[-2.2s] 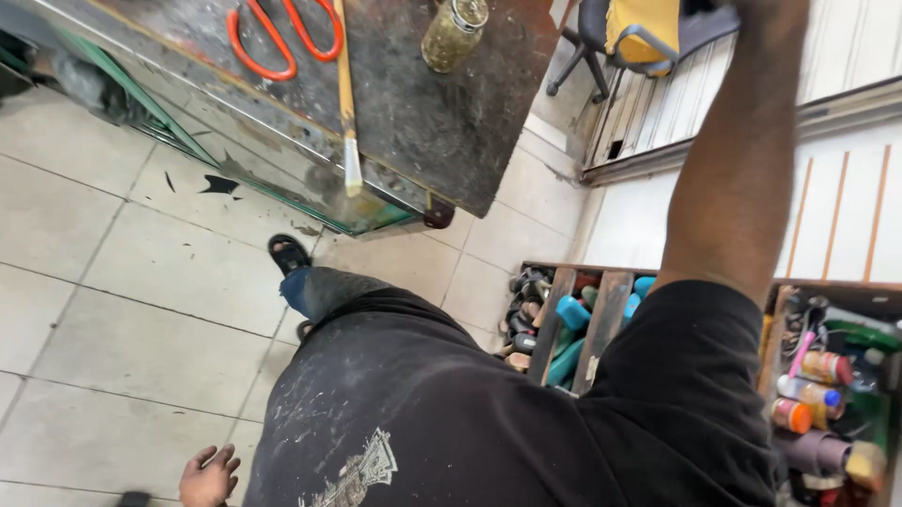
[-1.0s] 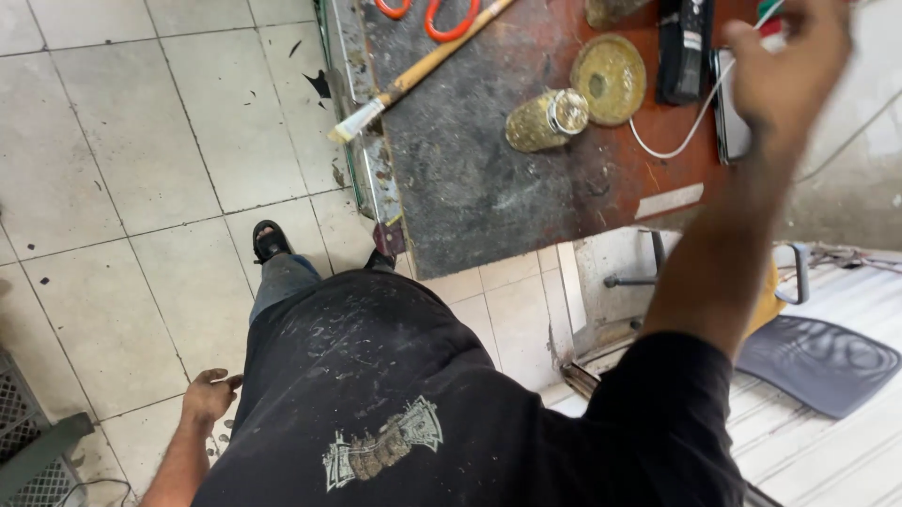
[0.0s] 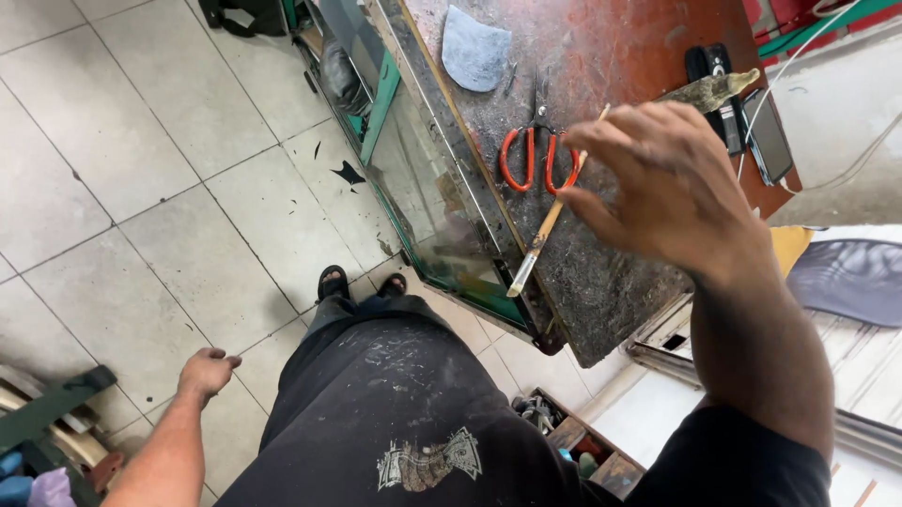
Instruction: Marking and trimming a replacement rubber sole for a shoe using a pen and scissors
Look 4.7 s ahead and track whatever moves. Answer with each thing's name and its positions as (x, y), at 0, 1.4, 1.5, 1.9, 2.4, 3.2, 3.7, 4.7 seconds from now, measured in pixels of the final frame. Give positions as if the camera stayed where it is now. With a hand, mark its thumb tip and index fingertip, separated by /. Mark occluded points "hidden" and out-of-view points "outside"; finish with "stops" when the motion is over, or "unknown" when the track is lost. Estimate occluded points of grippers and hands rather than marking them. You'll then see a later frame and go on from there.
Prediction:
black rubber heel sole piece: (475, 51) (478, 86) (482, 78) (495, 123) (493, 155) (403, 147) (391, 134) (378, 147)
left hand: (238, 358)/(224, 354) (165, 198)/(158, 191) (178, 193)/(171, 184) (237, 185)/(232, 173) (248, 181)/(245, 167) (369, 135)/(391, 127) (354, 146)/(369, 77) (341, 183)/(366, 79)
right hand: (557, 196)/(569, 141) (458, 102)/(477, 24) (448, 83)/(480, 11) (515, 119)/(483, 50) (527, 161)/(485, 99) (346, 151)/(423, 84) (377, 178)/(453, 103) (348, 161)/(395, 91)

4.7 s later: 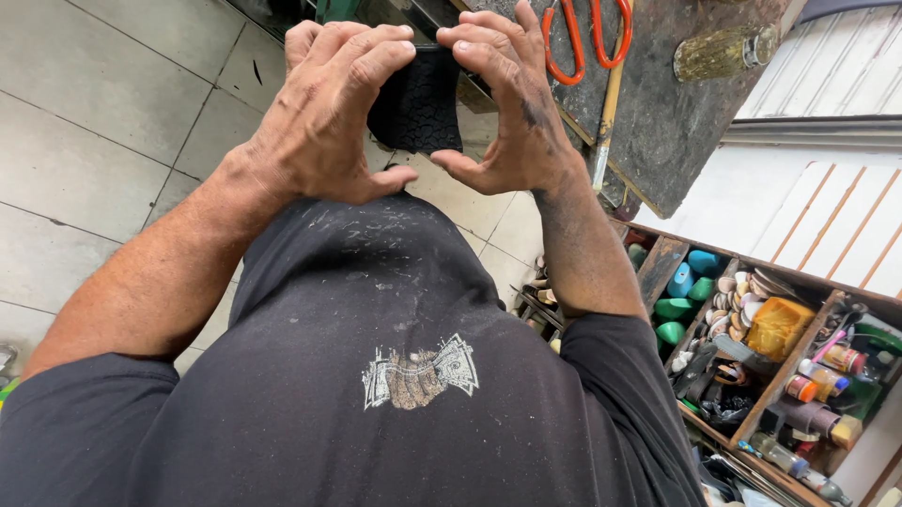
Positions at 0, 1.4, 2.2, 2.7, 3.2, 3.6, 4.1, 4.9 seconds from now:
black rubber heel sole piece: (416, 99) (391, 64) (396, 66) (426, 14) outside (311, 29) (133, 98) (197, 283)
orange-handled scissors: (584, 20) (576, 20) (452, 65) (481, 90) (536, 110) (417, 131) (300, 152) (336, 246)
left hand: (411, 168)/(406, 49) (345, 91)/(390, 34) (373, 100)/outside (465, 98)/outside (425, 41)/outside (312, 65)/outside (176, 138)/(123, 94) (218, 299)/(193, 295)
right hand: (427, 156)/(455, 55) (586, 53)/(593, 14) (407, 129)/(463, 36) (435, 114)/(493, 66) (483, 122)/(537, 67) (395, 138)/(383, 116) (284, 171)/(274, 151) (326, 281)/(329, 250)

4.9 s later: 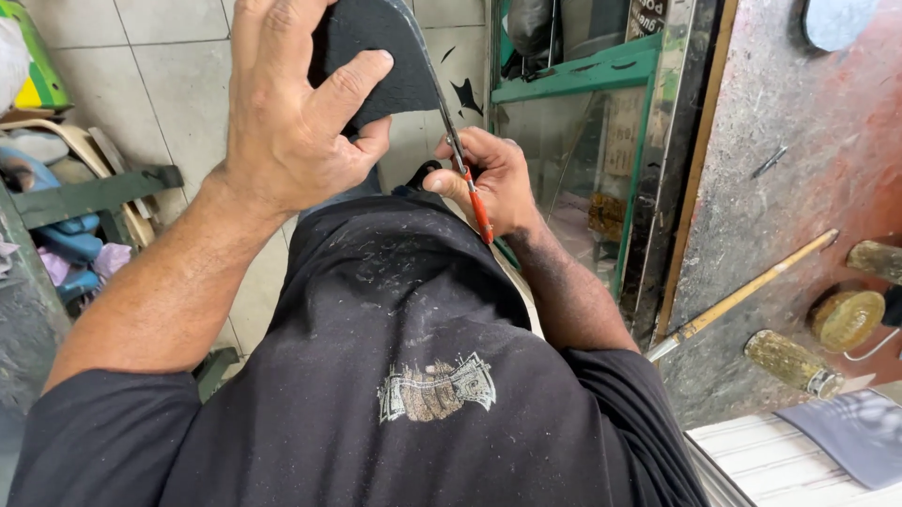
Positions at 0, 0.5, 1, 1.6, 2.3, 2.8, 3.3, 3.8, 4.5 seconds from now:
black rubber heel sole piece: (376, 59) (275, 51) (245, 53) (263, 59) (288, 85) (303, 107) (298, 111) (303, 116) (315, 81)
orange-handled scissors: (462, 166) (391, 159) (363, 156) (372, 168) (391, 170) (398, 165) (403, 166) (400, 162) (421, 162)
left hand: (358, 91)/(375, 58) (279, 100)/(266, 57) (245, 86)/(235, 53) (263, 105)/(257, 71) (265, 115)/(277, 99) (274, 130)/(295, 122) (262, 122)/(273, 128) (281, 121)/(275, 133) (284, 123)/(267, 76)
right hand: (428, 179)/(442, 166) (349, 173)/(365, 154) (318, 159)/(337, 148) (325, 169)/(353, 160) (365, 168)/(370, 172) (365, 172)/(381, 166) (382, 173)/(378, 171) (363, 168)/(359, 155) (395, 166)/(399, 168)

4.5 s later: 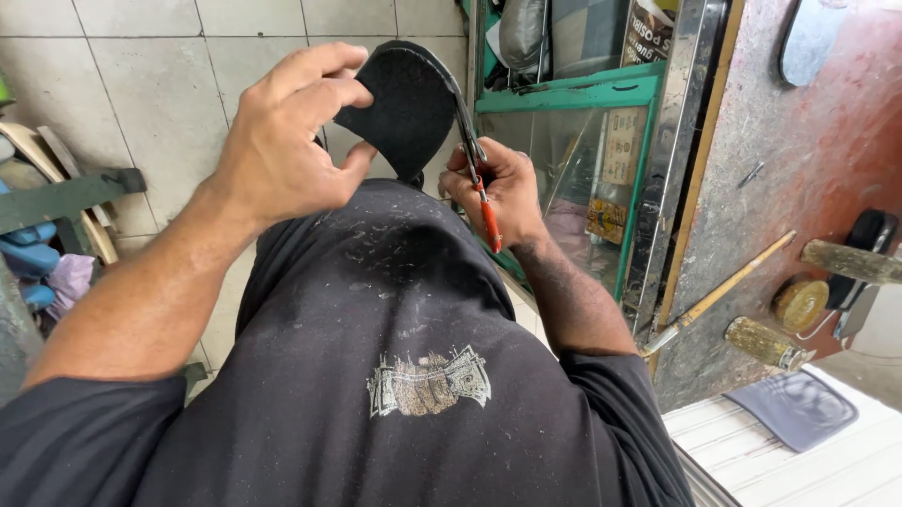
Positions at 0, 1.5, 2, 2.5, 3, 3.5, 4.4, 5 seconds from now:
black rubber heel sole piece: (403, 106) (415, 103) (413, 95) (403, 95) (356, 46) (395, 104) (360, 76) (391, 123)
orange-handled scissors: (476, 177) (469, 171) (474, 173) (474, 180) (456, 195) (452, 182) (440, 200) (448, 192)
left hand: (367, 142)/(364, 100) (416, 123)/(391, 94) (405, 124)/(392, 92) (374, 114)/(383, 88) (337, 79)/(331, 34) (366, 126)/(379, 102) (352, 115)/(349, 83) (352, 142)/(368, 131)
right hand: (451, 180)/(458, 182) (426, 182)/(436, 159) (435, 172)/(448, 168) (434, 181)/(453, 185) (437, 207)/(426, 193) (414, 183)/(425, 165) (405, 210)/(410, 188) (412, 189)/(425, 186)

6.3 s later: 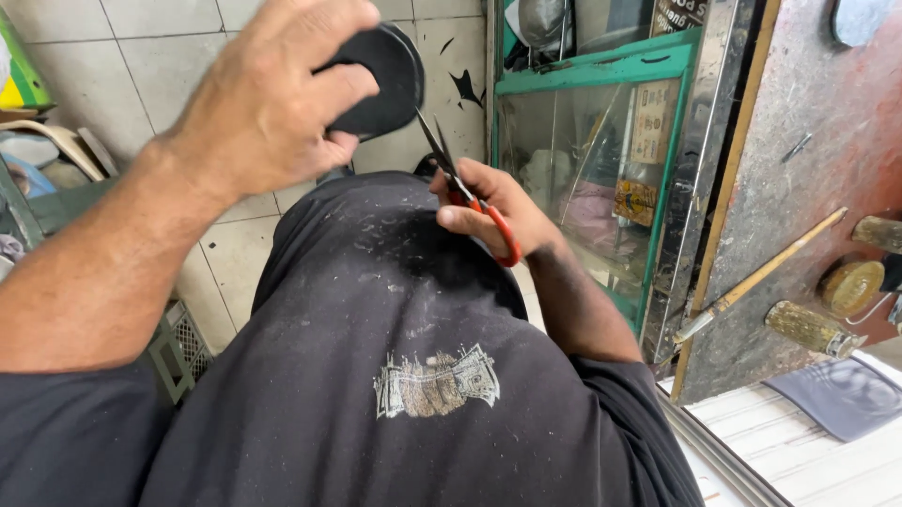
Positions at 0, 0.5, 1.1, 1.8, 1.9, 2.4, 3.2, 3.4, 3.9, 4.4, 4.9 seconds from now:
black rubber heel sole piece: (375, 80) (407, 136) (407, 146) (409, 111) (412, 100) (416, 85) (409, 99) (409, 103) (412, 106) (415, 120) (385, 88)
orange-handled scissors: (464, 194) (466, 184) (470, 193) (464, 192) (468, 185) (465, 175) (476, 185) (477, 188) (465, 182) (468, 193) (460, 190)
left hand: (342, 111)/(352, 92) (373, 161)/(373, 153) (374, 179)/(378, 152) (434, 172)/(400, 101) (426, 143)/(404, 96) (422, 120)/(395, 78) (404, 135)/(400, 99) (399, 139)/(400, 101) (412, 131)/(404, 100) (389, 153)/(402, 117) (378, 131)/(377, 94)
right hand: (441, 217)/(441, 201) (430, 189)/(450, 187) (438, 200)/(458, 198) (439, 187)/(450, 187) (439, 192)/(445, 171) (434, 182)/(434, 163) (458, 185)/(461, 189) (455, 184)/(462, 190) (435, 193)/(441, 180) (445, 193)/(456, 197) (434, 208)/(439, 190)

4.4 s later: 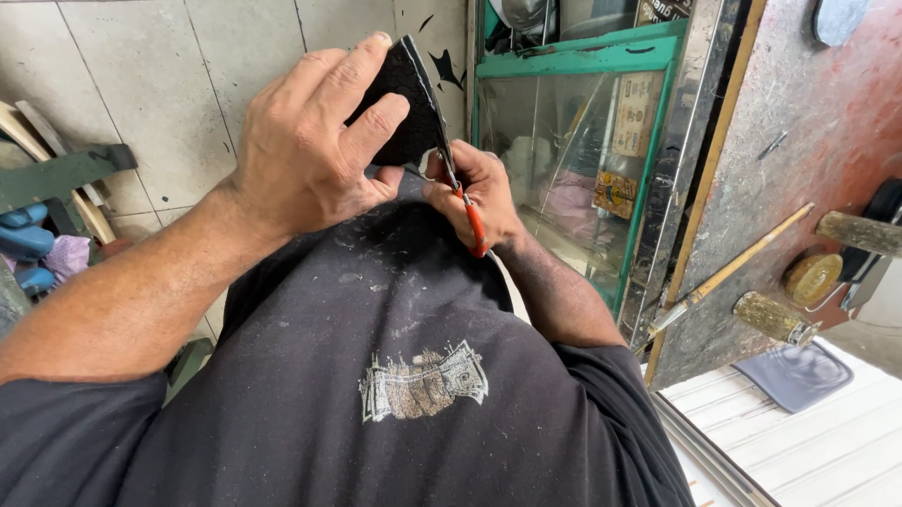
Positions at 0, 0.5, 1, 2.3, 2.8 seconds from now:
black rubber heel sole piece: (400, 106) (367, 68) (402, 107) (392, 124) (376, 115)
orange-handled scissors: (454, 183) (445, 179) (451, 173) (438, 177) (425, 171)
left hand: (372, 140)/(387, 101) (359, 115)/(359, 75) (369, 154)/(389, 110) (354, 149)/(370, 127) (343, 148)/(362, 111)
right hand: (429, 182)/(441, 187) (418, 198)/(423, 178) (419, 171)/(437, 172) (411, 170)/(430, 177) (390, 178)/(420, 169)

